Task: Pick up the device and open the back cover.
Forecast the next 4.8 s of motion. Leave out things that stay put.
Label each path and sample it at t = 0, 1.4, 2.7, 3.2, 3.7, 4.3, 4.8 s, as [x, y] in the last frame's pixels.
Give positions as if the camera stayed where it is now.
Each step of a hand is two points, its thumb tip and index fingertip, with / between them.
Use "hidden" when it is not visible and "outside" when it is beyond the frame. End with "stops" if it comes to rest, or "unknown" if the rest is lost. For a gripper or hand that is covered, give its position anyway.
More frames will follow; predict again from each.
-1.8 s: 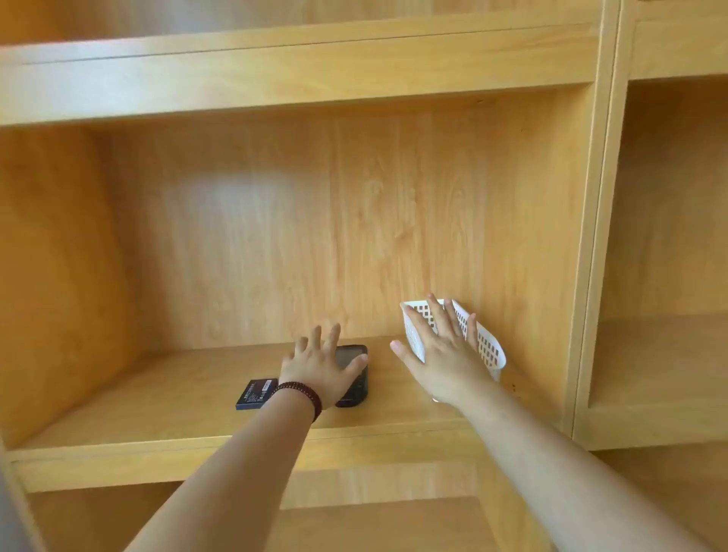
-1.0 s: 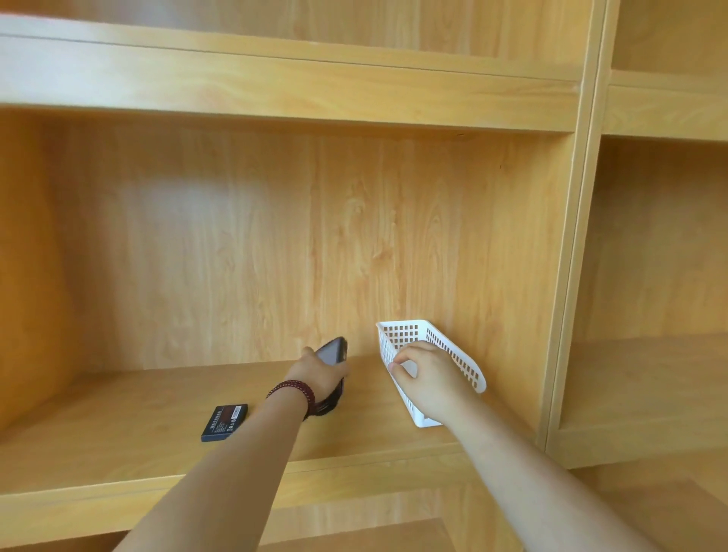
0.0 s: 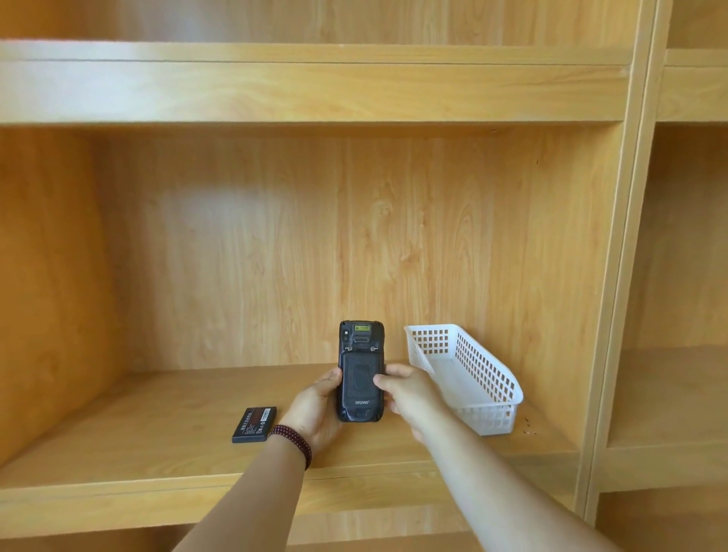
black handheld scanner device: [361, 371] [359, 380] [352, 391] stops
black back cover: [361, 380] [360, 390] [354, 401] stops
left hand: [343, 371]/[365, 367] [341, 355]/[343, 317] [331, 349]/[330, 342] [332, 362]/[337, 327] [332, 358]/[336, 329] stops
right hand: [375, 379]/[370, 371] [367, 377]/[355, 378] [360, 387]/[349, 385] [359, 386]/[350, 382] [361, 386]/[350, 382] [361, 388]/[350, 383] [356, 387]/[360, 379]

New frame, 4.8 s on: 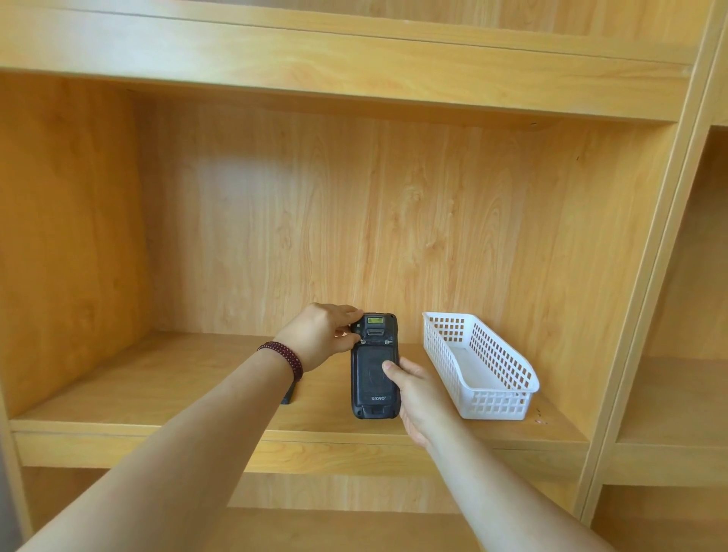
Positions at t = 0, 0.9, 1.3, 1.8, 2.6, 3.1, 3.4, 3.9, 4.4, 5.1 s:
black handheld scanner device: [374, 365] [380, 359] [380, 358] [371, 352] [372, 365] [379, 359] [383, 357] [386, 355] [382, 353] [379, 356]
black back cover: [375, 376] [380, 369] [379, 368] [369, 362] [372, 375] [380, 369] [384, 367] [387, 364] [383, 363] [381, 367]
left hand: [355, 334]/[359, 307] [365, 332]/[366, 308] [367, 328]/[369, 308] [357, 316]/[360, 299] [361, 327]/[367, 310] [362, 323]/[365, 306] [367, 323]/[368, 306] [371, 320]/[372, 301] stops
right hand: [378, 362]/[380, 356] [385, 358]/[374, 351] [386, 357]/[374, 348] [387, 334]/[393, 315] [395, 347]/[398, 342] [399, 336]/[404, 338] [394, 337]/[399, 333] [399, 334]/[400, 328] [394, 332]/[397, 325] [392, 335]/[394, 334]

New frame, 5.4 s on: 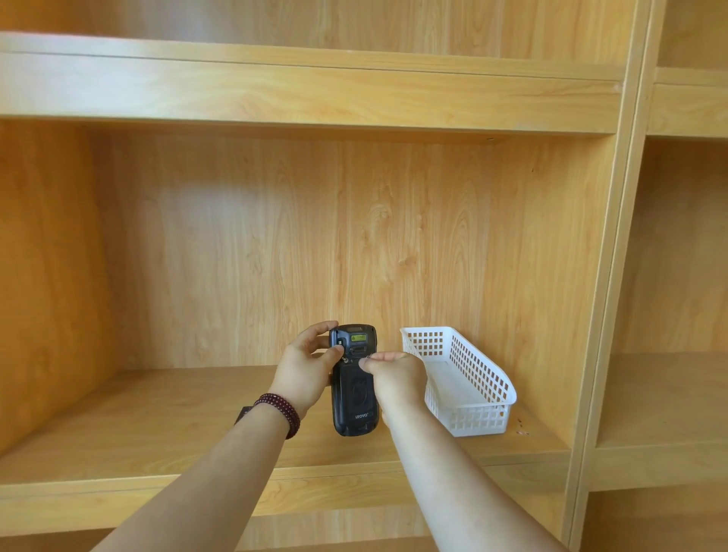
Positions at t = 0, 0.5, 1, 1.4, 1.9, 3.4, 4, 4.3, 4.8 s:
black back cover: [357, 390] [352, 392] [357, 395] [353, 402] [353, 406] [358, 403] [355, 387] [347, 383] [347, 379]
right hand: [359, 357]/[366, 356] [349, 359]/[355, 356] [359, 357]/[371, 349] [343, 356]/[364, 330] [343, 355]/[360, 337] [350, 353]/[372, 324] [341, 386]/[353, 357] [323, 385]/[352, 356] [330, 384]/[357, 351]

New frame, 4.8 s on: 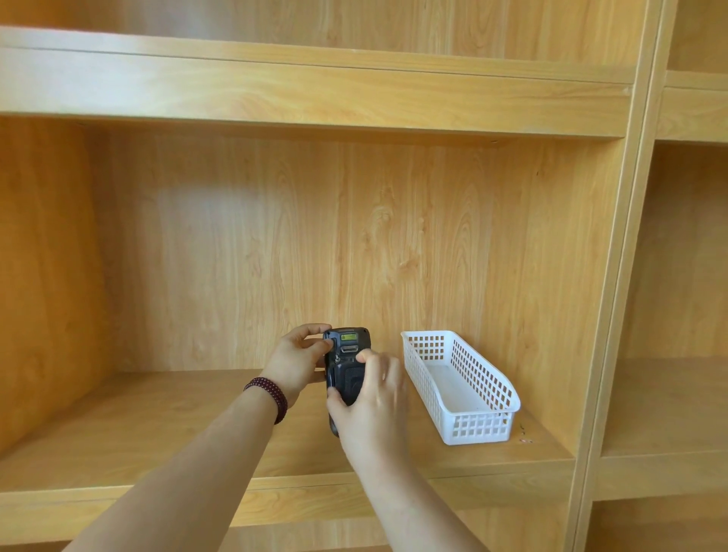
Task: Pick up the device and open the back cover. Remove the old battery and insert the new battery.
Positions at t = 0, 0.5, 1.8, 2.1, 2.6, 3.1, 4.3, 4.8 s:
black handheld scanner device: [347, 381] [328, 380] [334, 383] [335, 378] [337, 389] [339, 382] [346, 382] [338, 386]
black back cover: [348, 386] [376, 405] hidden hidden hidden hidden [390, 428] [390, 428]
black battery with red and white label: hidden [329, 391] [331, 394] [333, 389] [334, 397] [338, 389] [445, 334] [443, 384]
left hand: [329, 342]/[333, 332] [308, 339]/[313, 328] [316, 340]/[322, 330] [316, 337]/[320, 326] [322, 347]/[328, 338] [320, 342]/[324, 332] [326, 344]/[329, 334] [318, 346]/[322, 337]
right hand: [331, 390]/[358, 356] [367, 410]/[379, 399] [338, 418]/[334, 400] [343, 411]/[338, 396] [344, 436]/[324, 406] [329, 430]/[324, 404] [434, 344]/[455, 334] [441, 383]/[447, 382]

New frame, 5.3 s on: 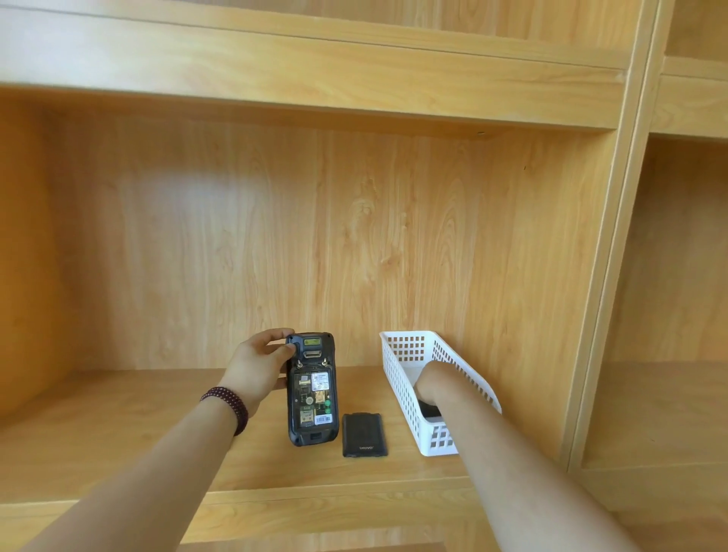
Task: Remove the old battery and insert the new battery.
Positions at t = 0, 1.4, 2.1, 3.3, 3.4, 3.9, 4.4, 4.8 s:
black handheld scanner device: [312, 388] [297, 394] [306, 401] [321, 389] [322, 390] [322, 390] [322, 384] [323, 372]
black battery with red and white label: [209, 442] [209, 442] [215, 438] [309, 400] [309, 400] [312, 399] [313, 394] [316, 384]
left hand: [291, 345]/[295, 334] [209, 381]/[194, 398] [236, 433]/[210, 421] [312, 426]/[314, 390] [310, 429]/[314, 389] [326, 412]/[318, 371] [325, 404]/[322, 374] [319, 393]/[319, 362]
right hand: [422, 396]/[426, 399] [308, 358]/[307, 359] [314, 363]/[317, 363] [335, 351]/[327, 358] [335, 351]/[328, 357] [333, 352]/[327, 358] [333, 344]/[325, 350] [334, 332]/[329, 339]

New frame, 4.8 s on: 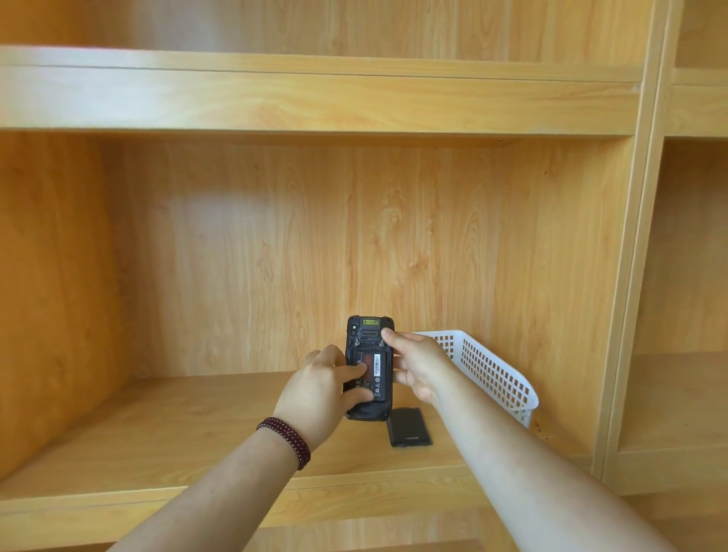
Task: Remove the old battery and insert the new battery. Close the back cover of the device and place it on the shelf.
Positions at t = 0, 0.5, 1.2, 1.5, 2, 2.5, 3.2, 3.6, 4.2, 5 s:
black handheld scanner device: [370, 368] [360, 360] [360, 354] [359, 356] [340, 366] [343, 363] [355, 363] [355, 365] [346, 362] [346, 364]
black back cover: [407, 427] [407, 427] [407, 427] [407, 427] [407, 427] [410, 428] [404, 422] [404, 375] [361, 358] [351, 364]
black battery with red and white label: [369, 377] [360, 370] [360, 366] [359, 367] [341, 376] [343, 373] [356, 372] [356, 376] [337, 375] hidden
left hand: [370, 386]/[366, 359] [358, 368]/[354, 365] [355, 356]/[350, 357] [354, 356]/[351, 357] [335, 355]/[335, 353] [337, 353]/[339, 346] [347, 352]/[348, 341] [347, 354]/[346, 341] [338, 352]/[341, 341] [331, 349]/[343, 347]
right hand: [377, 331]/[373, 338] [371, 323]/[365, 327] [362, 371]/[358, 353] [364, 360]/[359, 352] [399, 390]/[401, 394] [394, 419]/[415, 410] [396, 402]/[405, 399] [403, 361]/[406, 354] [366, 340]/[367, 340] [353, 350]/[353, 346]

